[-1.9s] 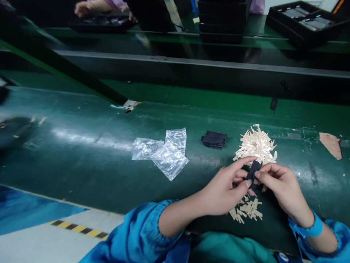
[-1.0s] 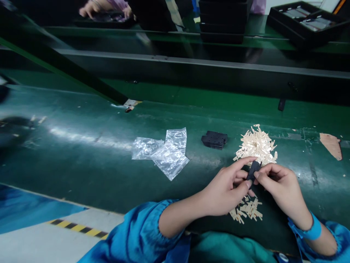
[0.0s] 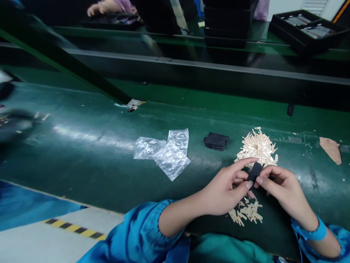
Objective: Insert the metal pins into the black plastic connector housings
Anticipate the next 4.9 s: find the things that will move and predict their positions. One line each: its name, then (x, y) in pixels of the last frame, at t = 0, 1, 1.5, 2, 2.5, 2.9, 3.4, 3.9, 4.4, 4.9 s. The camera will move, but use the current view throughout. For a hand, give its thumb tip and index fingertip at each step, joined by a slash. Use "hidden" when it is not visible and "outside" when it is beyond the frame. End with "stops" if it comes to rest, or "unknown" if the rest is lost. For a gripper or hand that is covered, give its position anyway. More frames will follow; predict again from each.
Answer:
black plastic connector housing: (254, 174) (256, 173) (253, 178) (253, 181) (253, 183) (252, 188) hidden hidden hidden hidden
left hand: (253, 186)/(258, 160) (256, 178)/(259, 162) (255, 179)/(262, 167) (254, 181)/(263, 173) (254, 182)/(265, 175) (253, 187)/(257, 177) (245, 183)/(247, 182) (247, 195)/(252, 185) (253, 186)/(255, 190) (255, 177)/(253, 183)
right hand: (255, 179)/(259, 183) (257, 176)/(260, 184) (257, 177)/(261, 187) (268, 175)/(270, 176) (268, 173)/(270, 178) (261, 182)/(264, 198) (260, 176)/(260, 173) (262, 193)/(265, 196) (257, 192)/(261, 196) (256, 183)/(255, 188)

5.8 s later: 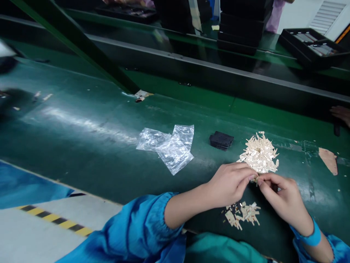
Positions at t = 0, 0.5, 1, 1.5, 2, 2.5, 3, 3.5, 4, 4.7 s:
small gold and black metal pin strip: (256, 179) (258, 183) (257, 179) (258, 179) (258, 178) (258, 170) (265, 180) (261, 180) stops
left hand: (252, 177)/(258, 180) (253, 186)/(262, 181) (253, 180)/(255, 183) (255, 182)/(259, 185) (255, 181)/(260, 184) (251, 170)/(253, 171) (259, 184)/(261, 189) (261, 188)/(260, 188) (260, 184)/(261, 185) (267, 182)/(256, 189)
right hand: (260, 183)/(256, 186) (262, 182)/(264, 194) (262, 183)/(262, 187) (261, 183)/(257, 186) (262, 183)/(256, 185) (261, 175)/(260, 164) (265, 181)/(268, 187) (262, 179)/(264, 182) (263, 178)/(263, 181) (260, 183)/(261, 187)

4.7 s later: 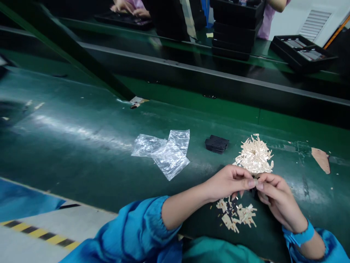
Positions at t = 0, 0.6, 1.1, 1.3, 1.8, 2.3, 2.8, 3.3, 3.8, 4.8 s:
black plastic connector housing: hidden hidden (216, 142) (216, 142) (216, 143) (241, 159) (252, 178) stops
left hand: (260, 184)/(252, 190) (239, 159)/(236, 161) (215, 156)/(220, 133) (219, 154)/(217, 134) (220, 149)/(214, 150) (242, 161)/(245, 158) (255, 189)/(258, 169) (253, 189)/(257, 169) stops
right hand: (255, 184)/(256, 189) (255, 183)/(257, 190) (257, 182)/(259, 189) (259, 182)/(260, 189) (259, 181)/(260, 188) (259, 178)/(260, 181) (259, 174)/(260, 179) (257, 176)/(259, 182) (257, 176)/(260, 183) (255, 179)/(257, 181)

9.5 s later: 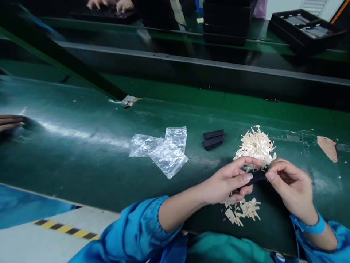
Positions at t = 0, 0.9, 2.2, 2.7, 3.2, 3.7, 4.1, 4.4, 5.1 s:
black plastic connector housing: (253, 178) (287, 106) hidden hidden hidden hidden hidden hidden hidden
small gold and black metal pin strip: hidden (251, 175) (256, 180) (257, 177) (256, 176) (256, 176) (253, 173) (254, 173) (256, 176)
left hand: (257, 178)/(261, 169) (243, 179)/(244, 180) (255, 180)/(252, 187) (255, 176)/(251, 175) (249, 175)/(256, 179) (253, 179)/(253, 181) (251, 176)/(252, 179) (251, 177)/(254, 176) (250, 179)/(256, 181)
right hand: (266, 173)/(268, 179) (255, 182)/(253, 178) (256, 185)/(257, 193) (258, 180)/(257, 187) (259, 178)/(256, 183) (260, 177)/(261, 187) (260, 174)/(262, 181) (257, 175)/(254, 179) (265, 169)/(268, 180)

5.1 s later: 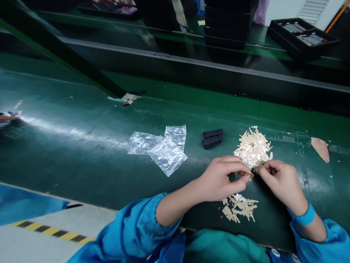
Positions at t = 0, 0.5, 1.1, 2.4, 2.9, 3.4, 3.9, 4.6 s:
black plastic connector housing: (212, 142) (212, 142) (212, 142) (212, 142) (212, 142) (215, 142) (211, 140) (244, 160)
black plastic connector housing: hidden hidden hidden hidden hidden hidden (216, 144) (227, 151)
left hand: (248, 176)/(253, 179) (249, 177)/(257, 166) (247, 173)/(252, 174) (257, 177)/(250, 184) (225, 146)/(221, 146) (211, 141)/(209, 146) (208, 141)/(206, 147) (240, 161)/(245, 155)
right hand: (261, 168)/(264, 178) (256, 181)/(257, 187) (251, 173)/(252, 170) (251, 180)/(254, 180) (251, 178)/(254, 183) (255, 174)/(257, 180) (255, 174)/(256, 180) (256, 171)/(257, 171)

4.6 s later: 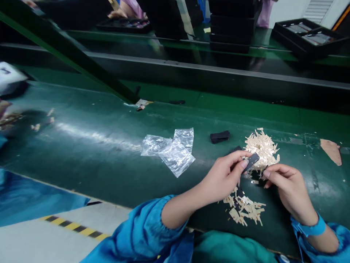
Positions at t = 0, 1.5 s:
black plastic connector housing: (250, 161) (256, 172)
left hand: (246, 162)/(252, 157) (253, 182)/(260, 164)

